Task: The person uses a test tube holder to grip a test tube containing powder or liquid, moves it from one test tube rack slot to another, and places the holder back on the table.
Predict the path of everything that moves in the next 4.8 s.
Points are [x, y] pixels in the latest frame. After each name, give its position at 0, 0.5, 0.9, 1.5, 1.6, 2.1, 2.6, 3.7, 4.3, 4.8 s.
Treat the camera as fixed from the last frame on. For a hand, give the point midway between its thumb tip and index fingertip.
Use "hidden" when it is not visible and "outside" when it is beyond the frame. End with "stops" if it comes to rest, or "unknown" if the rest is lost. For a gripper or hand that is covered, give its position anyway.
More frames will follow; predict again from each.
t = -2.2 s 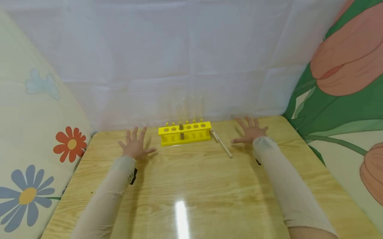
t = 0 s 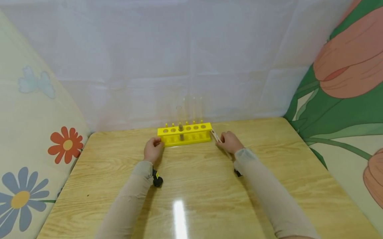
wooden test tube holder: [220, 142] [220, 142] [220, 141] [221, 135] [222, 133] [224, 124] [222, 122] [209, 115] [200, 113] [197, 112]
right hand: [221, 144] [221, 144] [222, 143] [226, 138] [227, 136] [228, 128] [225, 124] [213, 118] [206, 116] [202, 114]

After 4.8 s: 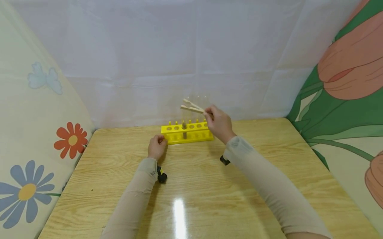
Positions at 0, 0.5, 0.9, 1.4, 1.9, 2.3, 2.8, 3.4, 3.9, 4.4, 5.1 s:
wooden test tube holder: [200, 110] [198, 110] [197, 110] [197, 110] [196, 112] [196, 116] [197, 121] [197, 124] [197, 125] stops
right hand: [206, 113] [203, 112] [202, 112] [202, 112] [201, 114] [201, 119] [200, 123] [201, 127] [200, 128] stops

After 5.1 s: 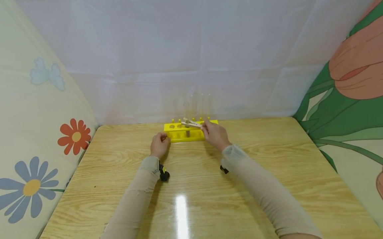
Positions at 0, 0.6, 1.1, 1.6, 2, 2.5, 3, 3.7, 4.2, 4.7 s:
wooden test tube holder: [199, 126] [199, 126] [199, 126] [199, 123] [199, 121] [200, 117] [200, 113] [195, 114] [192, 114] [191, 116]
glass test tube with brown powder: [187, 121] [187, 121] [186, 121] [187, 119] [186, 116] [187, 112] [186, 107] [181, 108] [178, 109] [178, 111]
right hand: [203, 128] [203, 128] [203, 128] [203, 126] [202, 123] [203, 119] [203, 115] [198, 115] [196, 116] [194, 118]

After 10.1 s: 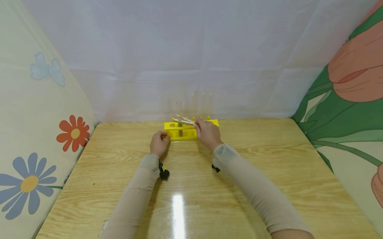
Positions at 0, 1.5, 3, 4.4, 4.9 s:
wooden test tube holder: [192, 123] [192, 118] [193, 114] [193, 107] [195, 105]
right hand: [196, 125] [196, 121] [197, 116] [197, 110] [199, 108]

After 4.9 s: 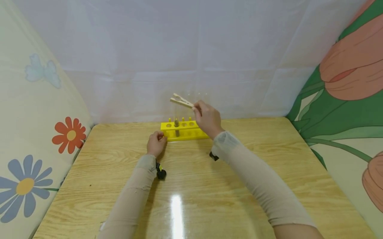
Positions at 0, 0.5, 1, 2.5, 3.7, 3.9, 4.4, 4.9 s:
wooden test tube holder: [191, 106] [194, 109] [198, 114] [198, 131] [197, 139] [197, 140] [196, 143] [196, 144]
right hand: [195, 108] [198, 111] [201, 117] [200, 134] [199, 140] [199, 141] [197, 145] [198, 147]

